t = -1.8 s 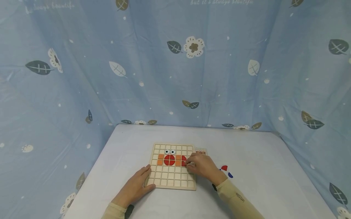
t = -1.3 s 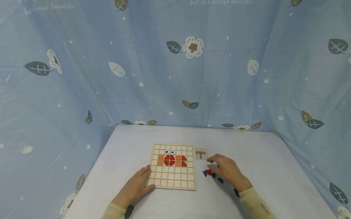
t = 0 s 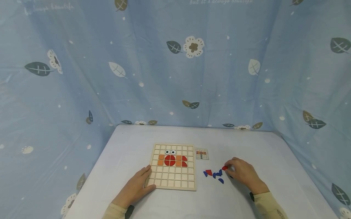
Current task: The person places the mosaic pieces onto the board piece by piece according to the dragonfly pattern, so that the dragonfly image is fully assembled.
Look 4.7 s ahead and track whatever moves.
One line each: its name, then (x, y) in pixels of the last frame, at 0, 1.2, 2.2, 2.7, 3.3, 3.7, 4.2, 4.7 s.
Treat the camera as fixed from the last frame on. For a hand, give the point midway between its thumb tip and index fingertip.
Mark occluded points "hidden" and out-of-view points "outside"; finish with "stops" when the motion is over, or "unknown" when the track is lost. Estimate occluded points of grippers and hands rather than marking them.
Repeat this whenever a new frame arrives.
red quarter-circle mosaic piece: (225, 168) (209, 162) (172, 162) (162, 157) (157, 155) stops
right hand: (226, 172) (210, 166) (168, 165) (161, 159) (155, 157) stops

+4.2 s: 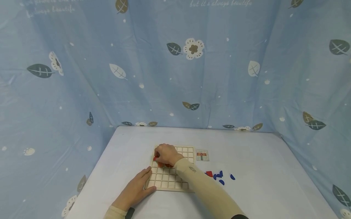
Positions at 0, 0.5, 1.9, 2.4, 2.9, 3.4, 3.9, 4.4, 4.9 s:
right hand: (154, 160) (154, 160) (177, 157) (199, 167) (207, 176) (207, 176) stops

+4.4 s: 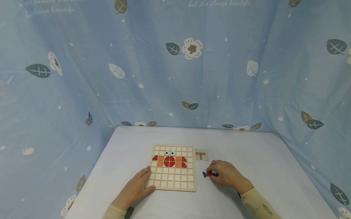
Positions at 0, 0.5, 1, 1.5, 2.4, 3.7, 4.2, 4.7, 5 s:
red quarter-circle mosaic piece: (209, 173) (209, 173) (206, 170) (191, 166) (160, 157) (154, 162) stops
right hand: (208, 178) (209, 177) (206, 173) (190, 170) (158, 159) (152, 165) stops

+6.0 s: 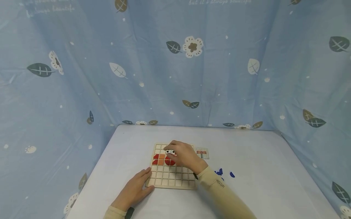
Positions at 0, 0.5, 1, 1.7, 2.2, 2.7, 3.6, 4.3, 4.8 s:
right hand: (164, 154) (189, 150) (213, 156) (228, 164) (231, 169) (231, 170) (232, 176) (231, 179) (232, 180)

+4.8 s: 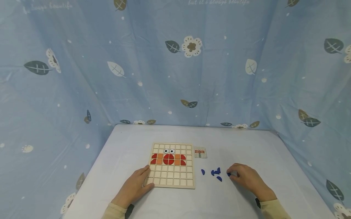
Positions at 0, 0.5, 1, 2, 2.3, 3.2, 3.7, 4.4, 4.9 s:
blue semicircle mosaic piece: (229, 174) (227, 171) (215, 167) (178, 163) (172, 161) (165, 166) stops
right hand: (229, 178) (227, 175) (214, 170) (176, 166) (169, 165) (162, 171) stops

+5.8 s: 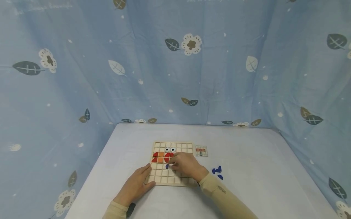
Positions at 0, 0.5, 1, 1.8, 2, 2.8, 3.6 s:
blue semicircle mosaic piece: (220, 177) (220, 177) (220, 177) (220, 178) (220, 178) (219, 177) (205, 166)
right hand: (168, 168) (194, 164) (221, 175) (219, 183) (219, 183) (218, 182) (204, 170)

